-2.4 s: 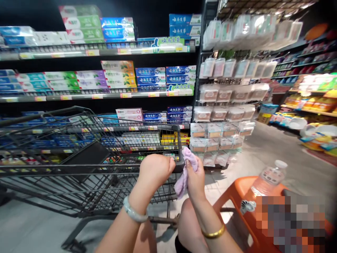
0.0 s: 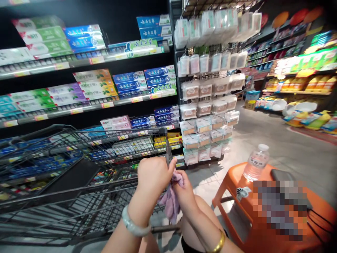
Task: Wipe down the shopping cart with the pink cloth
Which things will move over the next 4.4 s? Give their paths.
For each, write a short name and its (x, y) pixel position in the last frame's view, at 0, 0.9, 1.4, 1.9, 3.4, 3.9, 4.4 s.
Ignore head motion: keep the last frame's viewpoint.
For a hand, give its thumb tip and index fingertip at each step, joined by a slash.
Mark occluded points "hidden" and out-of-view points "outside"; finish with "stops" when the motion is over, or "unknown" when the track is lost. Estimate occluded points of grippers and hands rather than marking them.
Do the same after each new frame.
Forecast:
pink cloth: hidden (170, 183) (168, 178) hidden (169, 153) stops
left hand: (173, 160)/(161, 169) (161, 170)/(157, 177) (160, 171)/(157, 176) (165, 164)/(160, 151) (164, 165)/(161, 154) stops

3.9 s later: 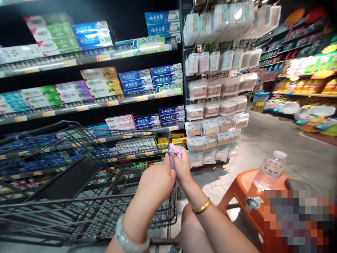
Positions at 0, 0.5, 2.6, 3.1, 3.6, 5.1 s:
pink cloth: (174, 153) (175, 154) (177, 169) (178, 172) (177, 179) (173, 207)
right hand: (173, 154)/(173, 148) (174, 157)/(174, 151) (174, 172)/(174, 165) (174, 173)/(174, 168) (173, 176)/(174, 169) (171, 196)/(176, 184)

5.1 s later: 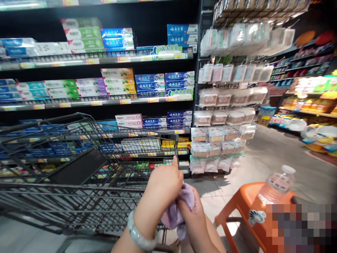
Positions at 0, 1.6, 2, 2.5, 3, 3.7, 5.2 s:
pink cloth: (180, 207) (182, 199) (184, 195) (184, 196) (184, 196) (186, 197) (182, 167)
left hand: (176, 171)/(174, 157) (176, 173)/(175, 161) (176, 172)/(175, 159) (176, 173)/(175, 161) (176, 173)/(174, 159) (176, 172)/(173, 158) (174, 171)/(174, 165)
right hand: (179, 196)/(183, 185) (174, 202)/(182, 183) (176, 197)/(180, 183) (177, 201)/(180, 184) (177, 198)/(180, 181) (178, 202)/(182, 184) (178, 173)/(181, 159)

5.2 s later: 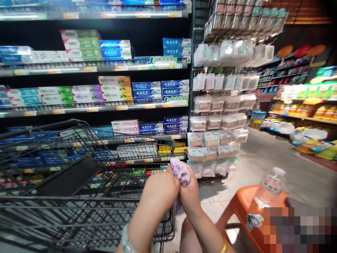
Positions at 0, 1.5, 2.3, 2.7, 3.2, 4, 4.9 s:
pink cloth: (180, 173) (169, 174) (168, 174) (169, 175) (173, 174) (179, 198) (182, 206)
left hand: (172, 178)/(172, 171) (170, 187)/(166, 190) (167, 187)/(165, 192) stops
right hand: (176, 180)/(179, 165) (177, 176)/(163, 172) (176, 179)/(162, 174) (176, 181)/(162, 173) (175, 184)/(170, 170) (175, 206)/(175, 188) (173, 213)/(177, 193)

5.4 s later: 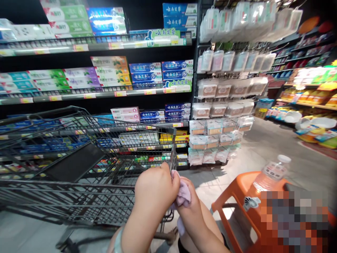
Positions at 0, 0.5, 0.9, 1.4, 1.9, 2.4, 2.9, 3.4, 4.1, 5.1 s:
pink cloth: (182, 191) (182, 183) (178, 183) (175, 175) (175, 173) (171, 172) (171, 162) (174, 160) (177, 154) (178, 152)
left hand: (173, 171)/(165, 176) (169, 172)/(164, 177) (166, 175)/(162, 179) (163, 178)/(160, 182) (161, 179)/(159, 184) (159, 181)/(159, 187) (162, 182)/(154, 187) (171, 151)/(167, 154) (179, 145)/(170, 145) (177, 146)/(171, 146)
right hand: (175, 197)/(178, 180) (175, 191)/(179, 174) (175, 191)/(176, 175) (172, 182)/(173, 169) (171, 180)/(174, 167) (169, 179)/(171, 165) (171, 171)/(171, 157) (171, 163)/(174, 150) (176, 158)/(176, 147) (176, 158)/(177, 146)

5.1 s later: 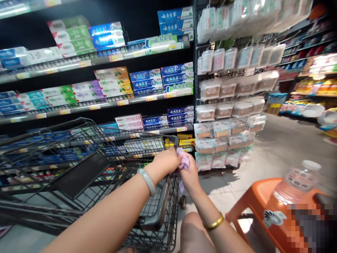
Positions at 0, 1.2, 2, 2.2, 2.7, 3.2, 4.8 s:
pink cloth: (183, 161) (182, 178) (180, 178) (182, 174) (183, 158) (184, 164) (183, 172)
right hand: (180, 168)/(181, 154) (181, 185)/(182, 171) (178, 185)/(179, 170) (183, 178)/(180, 167) (182, 161)/(181, 152) (184, 164)/(183, 155) (180, 176)/(183, 165)

